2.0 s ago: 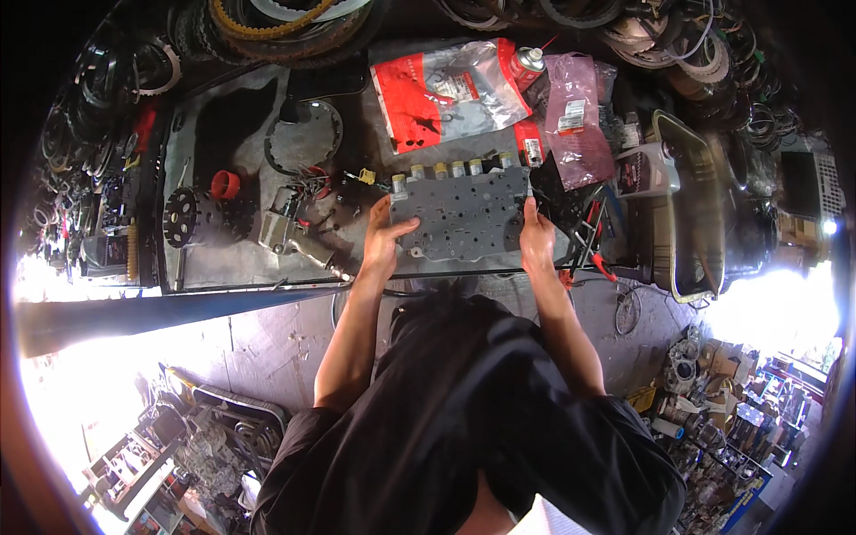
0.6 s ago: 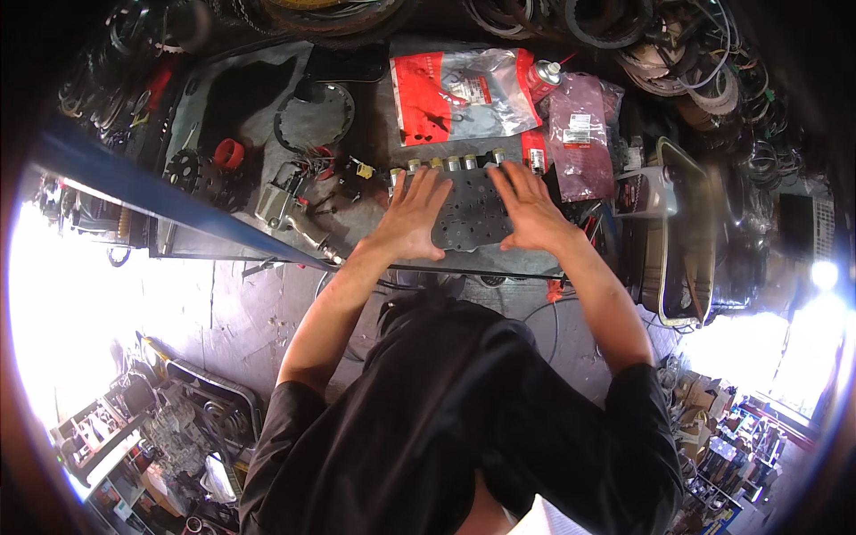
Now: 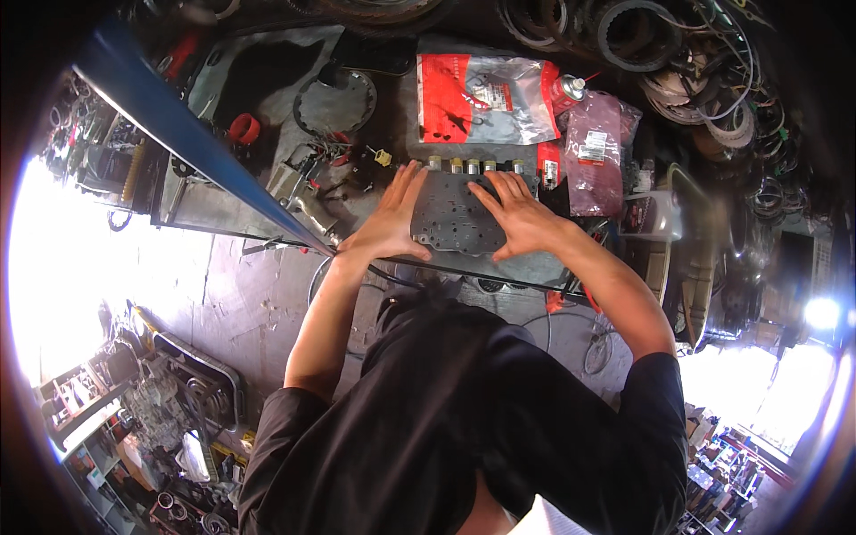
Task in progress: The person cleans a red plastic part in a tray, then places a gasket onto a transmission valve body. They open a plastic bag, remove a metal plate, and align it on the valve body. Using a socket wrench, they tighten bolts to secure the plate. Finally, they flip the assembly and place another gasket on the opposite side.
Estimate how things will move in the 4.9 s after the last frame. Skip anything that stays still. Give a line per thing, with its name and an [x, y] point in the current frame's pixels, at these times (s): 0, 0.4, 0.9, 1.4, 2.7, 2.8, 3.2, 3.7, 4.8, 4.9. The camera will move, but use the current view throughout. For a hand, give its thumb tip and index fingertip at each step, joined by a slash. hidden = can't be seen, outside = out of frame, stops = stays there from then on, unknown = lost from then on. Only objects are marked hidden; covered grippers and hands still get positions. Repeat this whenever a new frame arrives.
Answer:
gray perforated separator plate with gasket: [461, 214] [462, 209] [570, 141] [589, 141] [474, 202] [467, 205] stops
left hand: [428, 254]/[427, 166] [425, 245]/[407, 161] [425, 244]/[411, 161] [425, 246]/[410, 163] [425, 244]/[407, 161] [425, 245]/[406, 161] [426, 243]/[411, 164] [425, 242]/[415, 169] [424, 244]/[421, 172] [424, 245]/[421, 173]
right hand: [498, 255]/[475, 183] [508, 251]/[485, 178] [588, 219]/[573, 142] [613, 208]/[578, 154] [518, 250]/[499, 172] [512, 251]/[489, 178] [504, 249]/[477, 183] [505, 252]/[477, 185] [494, 238]/[500, 180] [495, 229]/[510, 175]

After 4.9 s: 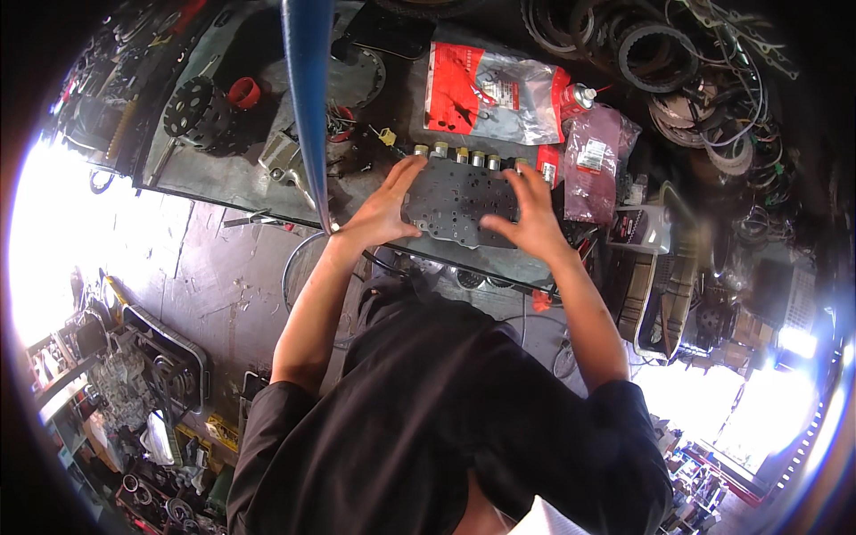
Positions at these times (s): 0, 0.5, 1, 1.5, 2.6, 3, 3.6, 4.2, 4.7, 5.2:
small metal bolt: hidden hidden hidden hidden [404, 113] [494, 86] [703, 272] [651, 260] [659, 268] [660, 284]
small metal bolt: hidden hidden hidden hidden [380, 171] [389, 186] [653, 275] [623, 268] [643, 273] [660, 279]
left hand: [418, 232]/[426, 158] [433, 228]/[422, 156] [404, 182]/[394, 158] [371, 167]/[370, 167] [362, 156]/[367, 159] [367, 172]/[368, 169] [669, 256]/[673, 248] [627, 263]/[625, 261] [650, 265]/[650, 270] [668, 268]/[666, 272]
right hand: [491, 223]/[512, 172] [521, 202]/[520, 200] [528, 196]/[529, 193] [500, 149]/[507, 135] [396, 111]/[397, 109] [509, 76]/[500, 67] [702, 274]/[703, 268] [651, 269]/[652, 262] [662, 271]/[660, 262] [689, 310]/[691, 304]

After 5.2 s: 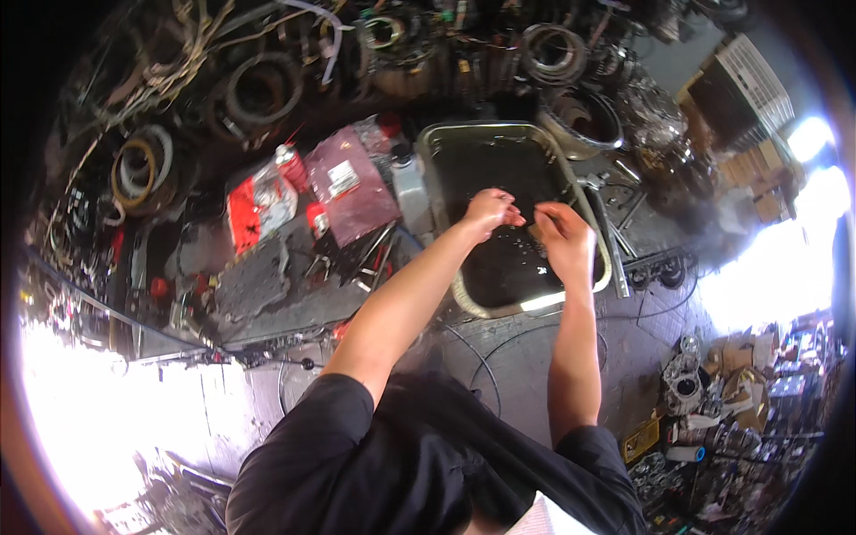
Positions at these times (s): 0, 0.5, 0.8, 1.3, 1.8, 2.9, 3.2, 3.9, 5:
small metal bolt: [519, 218] hidden hidden hidden hidden hidden hidden hidden [252, 315]
small metal bolt: [514, 214] [342, 311] [283, 391] [261, 408] [273, 409] [253, 408] [260, 421] [251, 389] [233, 327]
orange air blow gun: [342, 330] [342, 330] [347, 326] [270, 402] [269, 420] [276, 416] [279, 420] [334, 323] [340, 328]
left hand: [510, 196]/[515, 201] [323, 274]/[335, 271] [267, 372]/[275, 374] [249, 397]/[253, 399] [266, 406]/[269, 407] [250, 405]/[257, 411] [245, 404]/[250, 407] [239, 370]/[246, 375] [240, 318]/[234, 317]
right hand: [541, 215]/[541, 206] [386, 341]/[394, 308] [362, 319]/[362, 299] [288, 407]/[296, 394] [281, 429]/[290, 421] [282, 428]/[288, 417] [285, 424]/[299, 415] [330, 329]/[336, 316] [252, 316]/[256, 310]

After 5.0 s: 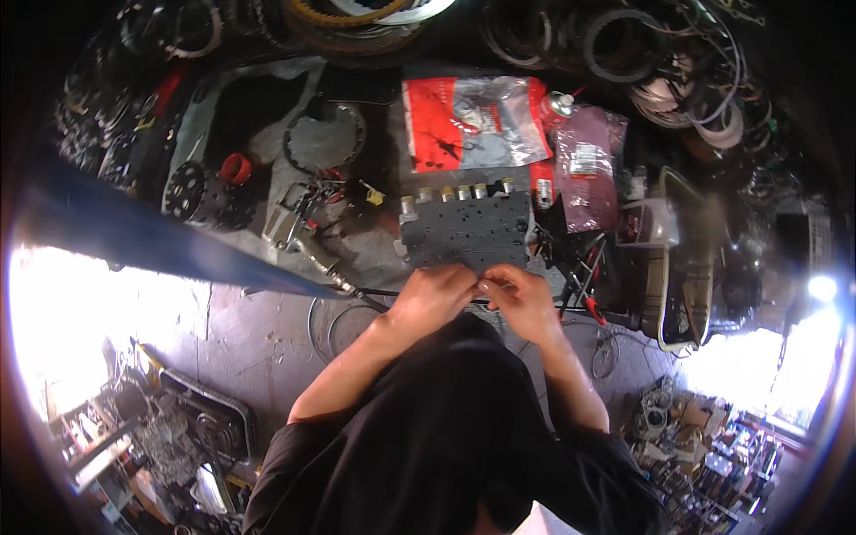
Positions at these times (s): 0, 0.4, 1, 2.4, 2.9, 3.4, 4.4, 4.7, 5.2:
small metal bolt: [479, 285] [531, 192] [523, 191] [520, 187] stops
small metal bolt: [412, 281] [414, 248] [416, 265] [430, 268] [428, 267] [427, 267] [426, 269] stops
left hand: [477, 291]/[467, 288] [424, 252]/[423, 238] [416, 268]/[412, 258] [430, 271]/[425, 263] stops
right hand: [483, 288]/[486, 280] [530, 190]/[527, 184] [531, 192]/[530, 187] [519, 180]/[532, 187] [524, 184]/[531, 181] [523, 183]/[534, 186] [524, 183]/[535, 186] [521, 184]/[531, 188] [516, 185]/[524, 187]

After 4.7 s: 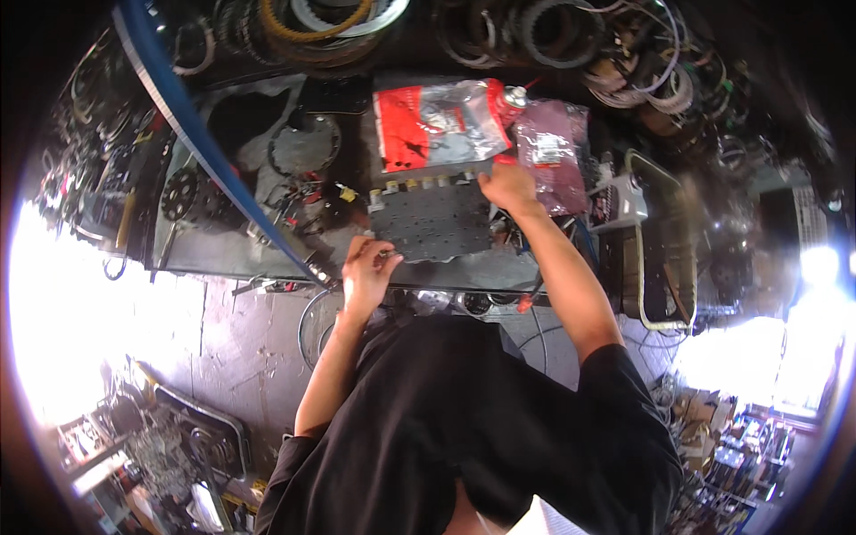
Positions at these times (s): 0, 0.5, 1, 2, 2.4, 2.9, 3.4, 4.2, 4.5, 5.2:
T-handle socket wrench: hidden hidden hidden [516, 222] [528, 231] [528, 233] [537, 229] [596, 184] [521, 186] [425, 222]
left hand: [398, 258]/[390, 247] [394, 258]/[391, 251] [391, 257]/[386, 248] [395, 257]/[389, 251] [394, 258]/[384, 253] [393, 257]/[390, 252] [391, 258]/[389, 253] [397, 254]/[389, 253] [405, 252]/[397, 218] [441, 219]/[432, 211]
right hand: [486, 177]/[497, 181] [481, 178]/[490, 180] [481, 177]/[491, 178] [524, 230]/[529, 222] [542, 246]/[545, 238] [534, 236]/[533, 232] [545, 233]/[547, 234] [601, 184]/[589, 176] [553, 194]/[530, 196] [474, 161]/[443, 115]

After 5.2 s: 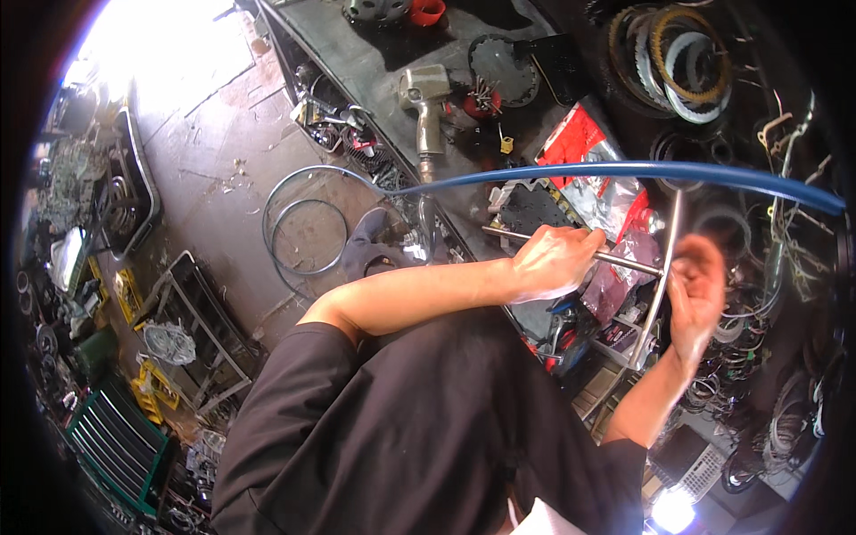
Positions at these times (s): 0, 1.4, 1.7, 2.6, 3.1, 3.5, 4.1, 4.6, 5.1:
gray perforated separator plate with gasket: [530, 221] [530, 221] [530, 221] [530, 221] [530, 221] [530, 221] [530, 221] [541, 246] [543, 246]
transmission valve body with solenoids: [530, 213] [530, 213] [530, 213] [530, 213] [530, 213] [530, 213] [530, 213] [539, 238] [540, 241]
T-handle socket wrench: [588, 253] [603, 245] [604, 245] [670, 255] [670, 262] [671, 265] [658, 268] [653, 264] [648, 262]
left hand: [585, 257]/[588, 247] [626, 262]/[623, 244] [626, 264]/[623, 244] [679, 269]/[669, 275] [679, 279]/[665, 279] [677, 283]/[661, 279] [547, 222]/[548, 176] [549, 234]/[534, 186] [553, 237]/[533, 192]
right hand: [670, 271]/[689, 233] [720, 252]/[722, 237] [705, 274]/[686, 239] [713, 276]/[713, 256] [709, 282]/[710, 264] [711, 287]/[711, 272] [688, 283]/[692, 278] [686, 262]/[690, 277] [687, 265]/[688, 279]

